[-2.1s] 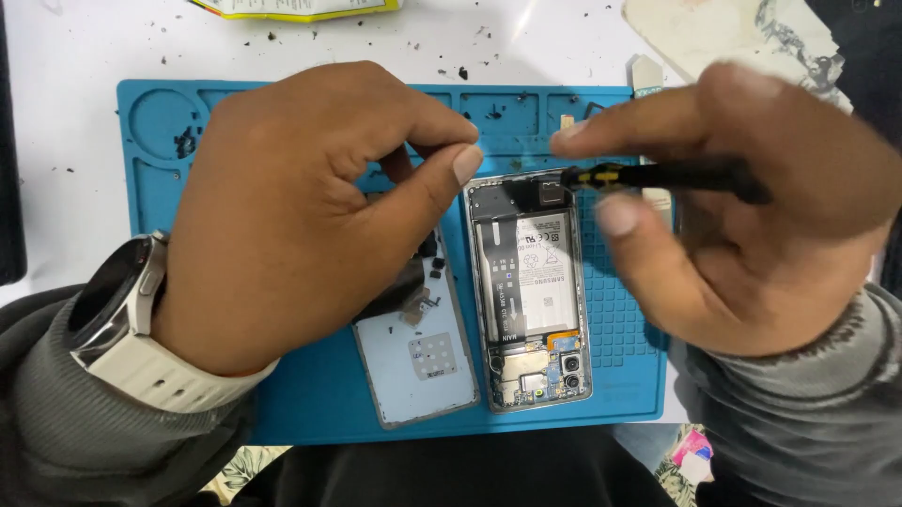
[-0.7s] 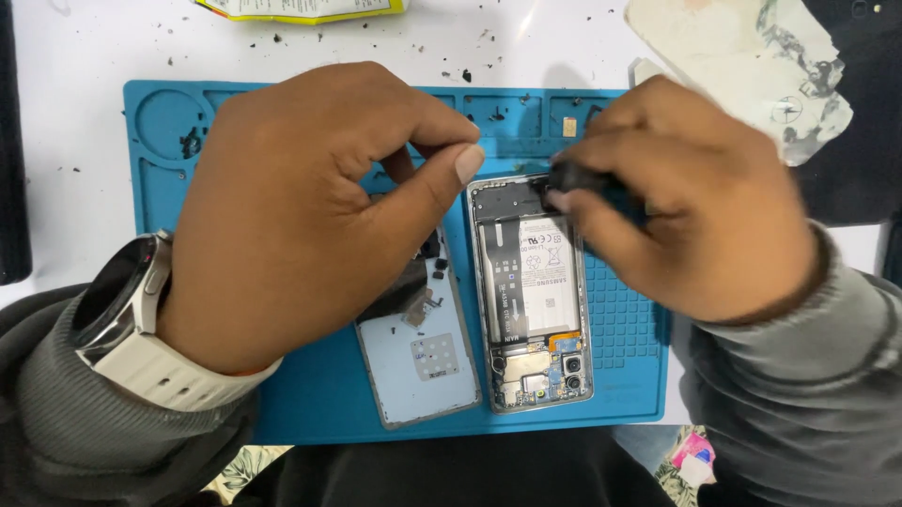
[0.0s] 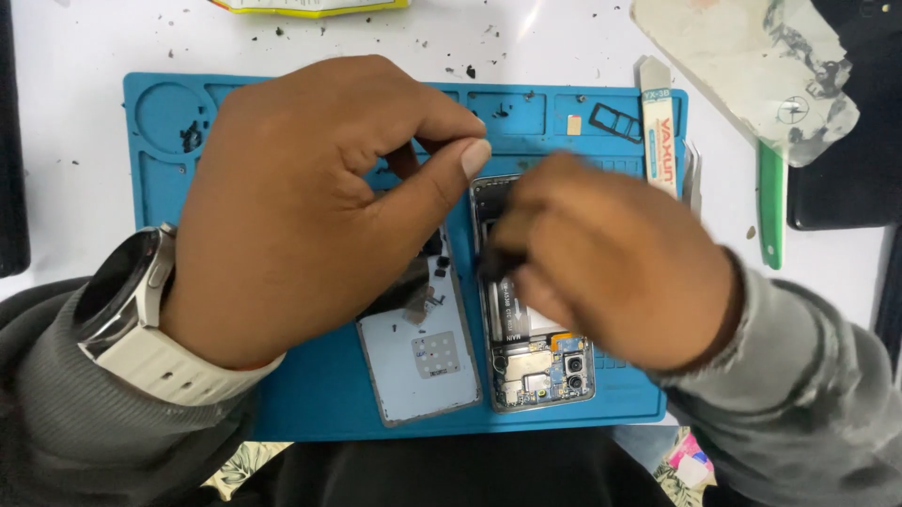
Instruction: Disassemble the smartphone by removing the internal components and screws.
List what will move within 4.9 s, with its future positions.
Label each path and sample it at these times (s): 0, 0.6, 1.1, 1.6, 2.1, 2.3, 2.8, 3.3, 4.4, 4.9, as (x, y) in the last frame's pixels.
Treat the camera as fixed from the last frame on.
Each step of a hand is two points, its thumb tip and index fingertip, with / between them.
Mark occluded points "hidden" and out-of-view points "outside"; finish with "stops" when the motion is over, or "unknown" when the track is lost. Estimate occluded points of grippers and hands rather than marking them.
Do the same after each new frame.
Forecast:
black and yellow screwdriver: (499, 262) (452, 339) (749, 197) (765, 179) (779, 185) (786, 183) (783, 173) (780, 176) (722, 160) (686, 172)
black motherboard cover with foil flap: (403, 275) (403, 275) (403, 275) (403, 275) (403, 275) (403, 275) (403, 275) (403, 275) (391, 260) (383, 257)
left hand: (471, 142)/(467, 163) (468, 146)/(463, 163) (478, 205)/(480, 209) (452, 275)/(434, 290) (445, 246)/(416, 290) (447, 269)/(443, 283) (443, 149)/(431, 165) (381, 76)/(358, 52) (357, 163)/(380, 167) outside
right hand: (519, 250)/(509, 237) (454, 292)/(442, 313) (738, 199)/(688, 107) (754, 185)/(702, 97) (742, 184)/(709, 100) (752, 171)/(717, 91) (789, 165)/(722, 92) (760, 188)/(726, 86) (675, 164)/(870, 33) (645, 189)/(786, 72)

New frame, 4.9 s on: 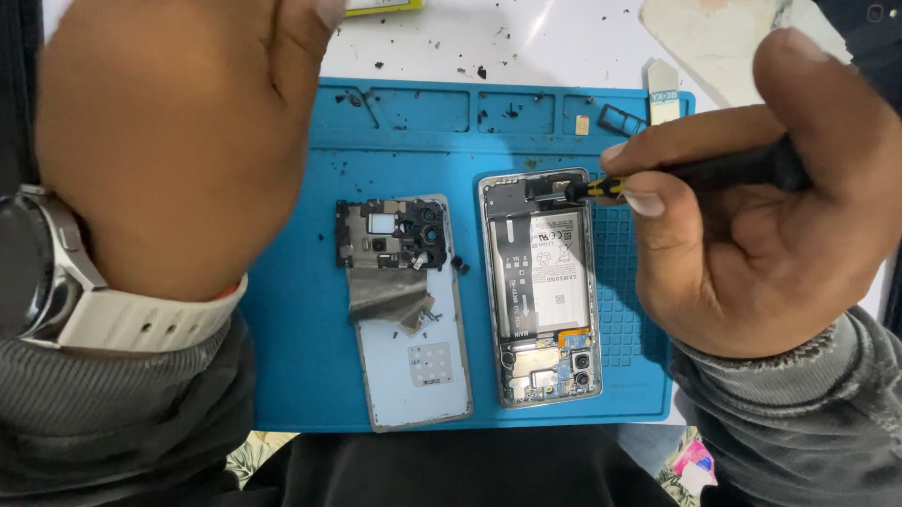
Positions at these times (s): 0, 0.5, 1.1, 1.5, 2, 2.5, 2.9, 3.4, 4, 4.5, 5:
black and yellow screwdriver: (691, 176) (648, 188) (631, 192) (641, 186) (642, 189) (647, 186) (649, 191) (650, 190) (645, 202) stops
light blue phone back cover: (409, 313) (409, 313) (400, 295) (412, 308) stops
black motherboard cover with foil flap: (392, 256) (392, 256) (378, 170) (419, 239) (419, 239) (419, 239) (419, 239) (419, 239) (419, 239) (419, 239) (422, 263)
left hand: outside/(294, 2) (348, 162)/(306, 168) (325, 136)/(318, 153) (346, 160)/(354, 148) (335, 150)/(336, 169) (230, 46)/(244, 99) (389, 156)/(371, 161) (401, 163)/(381, 161) (354, 159)/(372, 171) (393, 217)/(381, 238) (412, 298)/(432, 211)
right hand: (650, 193)/(789, 80) (617, 242)/(696, 123) (605, 233)/(673, 127) (611, 236)/(694, 120) (607, 236)/(699, 126) (609, 230)/(702, 122) (611, 231)/(709, 125) (609, 234)/(706, 121) (627, 250)/(700, 137) (602, 255)/(692, 160) (609, 238)/(695, 158)

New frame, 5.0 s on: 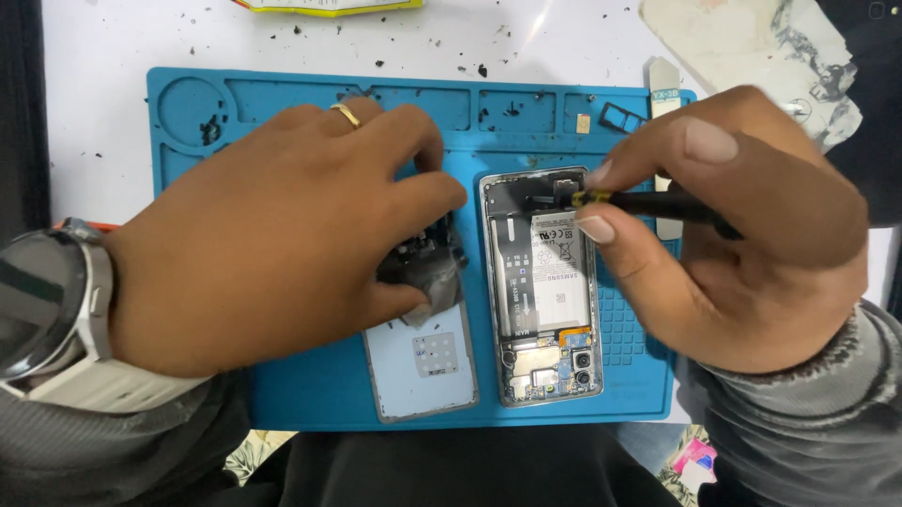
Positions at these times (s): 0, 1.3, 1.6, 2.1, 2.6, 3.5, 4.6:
black and yellow screwdriver: (643, 203) (641, 202) (643, 202) (683, 173) (761, 125) (514, 189) (485, 304)
black motherboard cover with foil flap: (420, 259) hidden hidden (409, 290) stops
left hand: (410, 294)/(431, 208) (470, 263)/(454, 256) (459, 254)/(493, 203) (439, 194)/(408, 197) (438, 175)/(461, 171) (438, 231)/(466, 215) (423, 141)/(396, 145)
right hand: (608, 233)/(695, 150) (607, 239)/(619, 168) (607, 230)/(729, 136) (640, 220)/(809, 44) (702, 150)/(685, 127) (542, 194)/(562, 188) (497, 273)/(473, 275)

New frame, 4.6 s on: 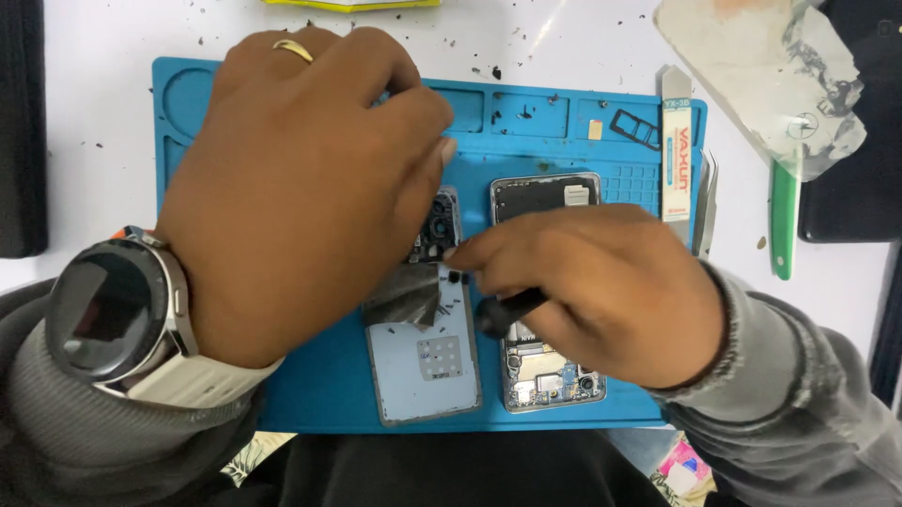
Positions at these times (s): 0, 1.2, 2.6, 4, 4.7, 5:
black and yellow screwdriver: (507, 308) (709, 172) (642, 197) (694, 183) (704, 163) (695, 173)
opened smartphone: (548, 292) (569, 304) stops
left hand: (439, 137)/(410, 140) (424, 240)/(520, 192) (470, 249)/(467, 230) (464, 247)/(468, 225) stops
right hand: (520, 277)/(495, 279) (649, 197)/(823, 39) (624, 237)/(651, 102) (656, 218)/(833, 51) (674, 178)/outside (669, 196)/(858, 31)

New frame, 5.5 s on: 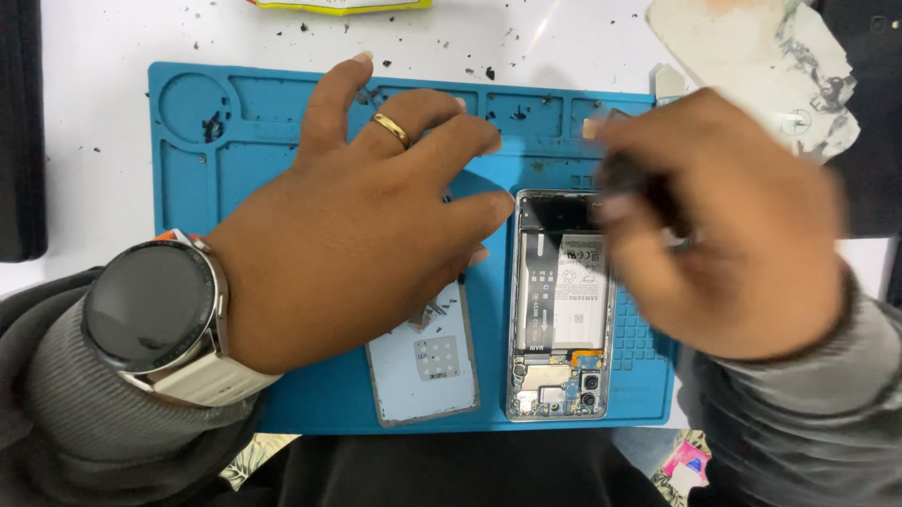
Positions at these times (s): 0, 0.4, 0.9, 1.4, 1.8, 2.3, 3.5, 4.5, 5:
black and yellow screwdriver: (641, 186) (526, 198) (519, 192) (522, 188) (516, 199) (544, 205) (731, 183) (637, 247) (647, 244)
opened smartphone: (562, 306) (562, 306) (562, 306) (562, 306) (571, 312) (576, 315) stops
left hand: (459, 244)/(469, 221) (451, 247)/(454, 226) (458, 250)/(466, 224) (457, 248)/(454, 233) (469, 242)/(453, 244) (478, 256)/(477, 227) (403, 274)/(372, 291) (475, 286)/(523, 226) (476, 282)/(460, 259)
right hand: (624, 183)/(599, 133) (545, 189)/(565, 201) (544, 197)/(565, 197) (548, 196)/(565, 197) (537, 210)/(565, 207) (556, 218)/(561, 195) (665, 188)/(662, 152) (655, 300)/(662, 210) (619, 296)/(635, 214)

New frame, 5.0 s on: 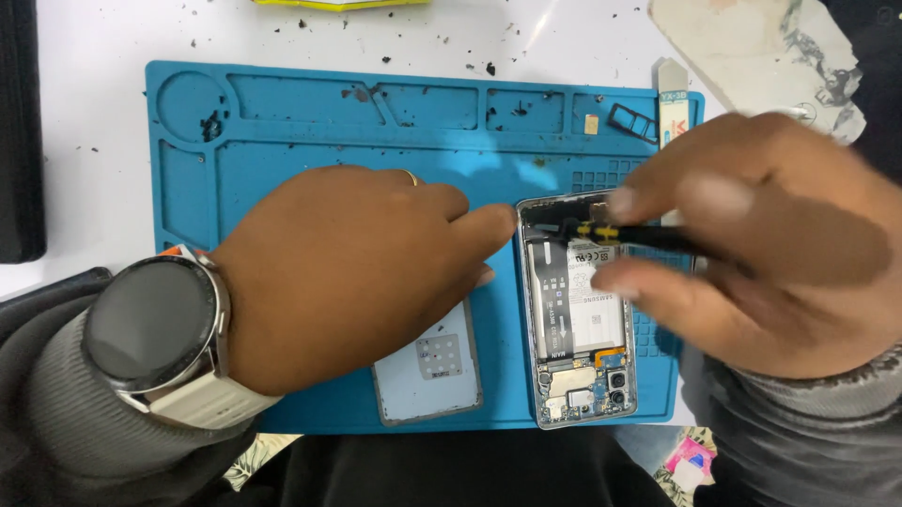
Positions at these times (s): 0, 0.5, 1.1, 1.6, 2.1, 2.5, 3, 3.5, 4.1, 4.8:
black and yellow screwdriver: (648, 237) (670, 228) (674, 220) (671, 220) (664, 211) (736, 157) (532, 227) (529, 212) (570, 279) (593, 282)
left hand: (476, 276)/(460, 252) (477, 278)/(486, 242) (478, 277)/(489, 242) (450, 279)/(501, 255) (461, 279)/(481, 265) (444, 275)/(441, 272) (460, 188)/(410, 215) (465, 195)/(412, 218) (504, 253)/(517, 295) (415, 269)/(372, 287)
right hand: (619, 289)/(636, 206) (651, 241)/(636, 203) (643, 240)/(634, 198) (643, 262)/(644, 159) (662, 216)/(655, 185) (700, 196)/(747, 37) (562, 229)/(571, 226) (551, 214)/(568, 213) (531, 253)/(538, 244) (603, 248)/(571, 235)

